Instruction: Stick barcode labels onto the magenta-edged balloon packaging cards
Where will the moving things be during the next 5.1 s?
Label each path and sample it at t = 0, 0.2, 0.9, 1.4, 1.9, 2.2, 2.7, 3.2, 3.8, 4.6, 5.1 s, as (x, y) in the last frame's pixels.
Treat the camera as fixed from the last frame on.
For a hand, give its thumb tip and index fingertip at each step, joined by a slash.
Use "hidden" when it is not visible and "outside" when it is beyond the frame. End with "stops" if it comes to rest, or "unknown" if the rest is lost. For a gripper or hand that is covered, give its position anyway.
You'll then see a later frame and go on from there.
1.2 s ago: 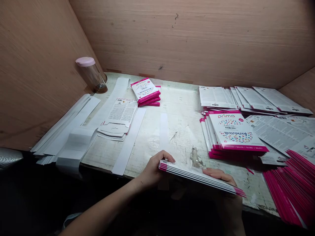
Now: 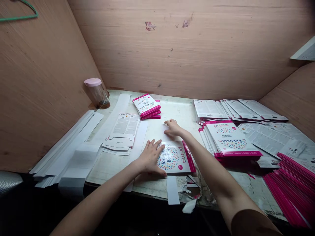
stack of magenta-edged packaging cards: (175, 157) (174, 156) (175, 157) (170, 157) (173, 157) (172, 156) (172, 157) (171, 155) (170, 156) (169, 160) (147, 102)
white paper band: (170, 157) (170, 157) (173, 165) (172, 160) (168, 160) (167, 158) (167, 159) (167, 155) (168, 157) (172, 162) (148, 102)
left hand: (167, 178)/(165, 147) (167, 177)/(166, 146) (167, 177)/(173, 152) (167, 177)/(172, 150) (173, 160)/(169, 145) (172, 167)/(169, 145) (172, 166)/(169, 144) (170, 163)/(169, 144) (171, 167)/(168, 139) (168, 148)/(163, 140) (145, 99)/(144, 100)
right hand: (166, 132)/(165, 125) (166, 132)/(165, 126) (178, 191)/(175, 194) (169, 153)/(171, 156) (144, 187)/(138, 183) (136, 224)/(134, 228) (136, 208)/(130, 210) (166, 180)/(166, 180) (169, 151)/(169, 142) (183, 164)/(190, 156) unknown

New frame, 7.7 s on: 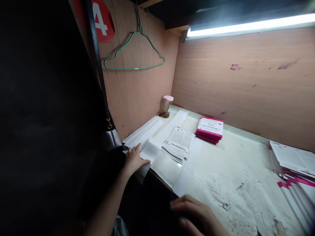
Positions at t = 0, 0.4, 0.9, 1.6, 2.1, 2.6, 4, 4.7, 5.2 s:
white paper strip: hidden hidden (214, 188) (250, 196) (240, 226) (260, 223) (280, 233) stops
white paper strip: hidden hidden hidden hidden hidden (285, 207) (272, 206) (272, 206) hidden
white paper strip: hidden hidden (189, 170) (202, 165) (210, 175) (210, 175) (200, 166) (226, 187) (240, 187)
left hand: (148, 159)/(141, 145) (135, 179)/(132, 170) (172, 211)/(176, 195) (195, 193)/(205, 192) (259, 227)/(254, 226) (275, 228)/(256, 213) (192, 195)/(195, 183) (212, 190)/(211, 179) (215, 190)/(211, 176)
right hand: (180, 215)/(173, 208) (162, 222)/(158, 220) (206, 226)/(208, 202) outside/(290, 235) outside (267, 204)/(269, 205) (196, 176)/(204, 172) (219, 183)/(216, 183) (236, 193)/(245, 187)

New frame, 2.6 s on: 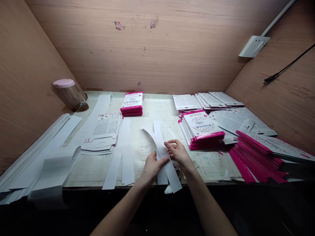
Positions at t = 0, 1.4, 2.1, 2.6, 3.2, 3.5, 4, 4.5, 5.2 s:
white paper strip: (165, 159) (176, 156) stops
white paper strip: (159, 147) (148, 155) (148, 155) hidden hidden hidden hidden hidden hidden
white paper strip: (127, 152) (123, 148) (144, 152) (154, 143) (157, 153) (157, 153) (157, 153) hidden hidden
white paper strip: hidden hidden (129, 160) (138, 152) (143, 146) (143, 146) (143, 146) hidden hidden
left hand: (170, 157)/(165, 153) (122, 178)/(124, 165) (132, 163)/(132, 153) (140, 158)/(136, 149) (116, 165)/(120, 154) (105, 180)/(111, 170) (117, 179)/(115, 166) (139, 173)/(133, 156) (137, 181)/(140, 162)
right hand: (165, 145)/(170, 143) (125, 157)/(132, 149) (141, 151)/(141, 151) (154, 149)/(158, 141) (122, 163)/(127, 156) (123, 158)/(128, 156) (126, 153)/(126, 157) (141, 152)/(139, 155) (139, 161)/(143, 152)

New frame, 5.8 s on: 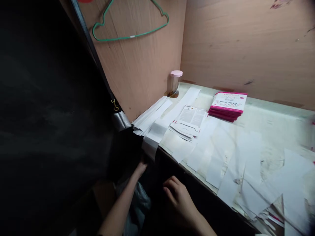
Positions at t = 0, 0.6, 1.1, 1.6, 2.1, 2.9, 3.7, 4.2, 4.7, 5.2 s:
long glossy barcode label sheet: (154, 136) (136, 177) (139, 120) (155, 130) (159, 129) (164, 123) (163, 121) (167, 123) (169, 121) (172, 119)
white barcode label: hidden hidden hidden hidden (162, 147) (128, 156) (134, 159) (138, 159) (136, 159) (135, 160)
white barcode label: hidden hidden hidden hidden hidden hidden (164, 138) (169, 139) (140, 142) (143, 143)
left hand: (150, 160)/(149, 153) (127, 158)/(129, 147) (145, 159)/(148, 154) (156, 138)/(160, 137) (162, 131)/(164, 132) (169, 124)/(171, 123) (169, 122)/(168, 121) (174, 124)/(173, 124) unknown
right hand: (165, 188)/(162, 190) (133, 229)/(131, 235) (180, 82)/(163, 92) (165, 149)/(161, 142) (174, 155)/(168, 155) (172, 136)/(172, 131) (176, 140)/(173, 133) (180, 142)/(175, 141) (153, 146)/(159, 150) (180, 139)/(180, 135)

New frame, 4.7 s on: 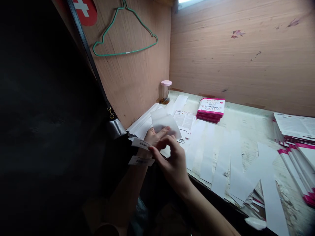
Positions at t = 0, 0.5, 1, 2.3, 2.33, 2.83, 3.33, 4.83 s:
white barcode label: (138, 162) (137, 162) (140, 162) (140, 155) (140, 155) (139, 154) (138, 148) (141, 155)
white barcode label: (142, 144) (143, 147) (144, 144) (144, 138) (144, 139) (142, 137) (141, 132) (143, 138)
white barcode label: hidden hidden (166, 139) (147, 170) (146, 170) (146, 169) (146, 163) (148, 168)
white barcode label: hidden hidden hidden (167, 133) (167, 133) (164, 133) (161, 156) (143, 183)
right hand: (154, 147)/(160, 150) (176, 140)/(176, 136) (178, 141)/(174, 140) (176, 133)/(176, 131) (176, 133)/(176, 131) (175, 134)/(173, 130) (169, 160)/(174, 163) (177, 133)/(173, 136)

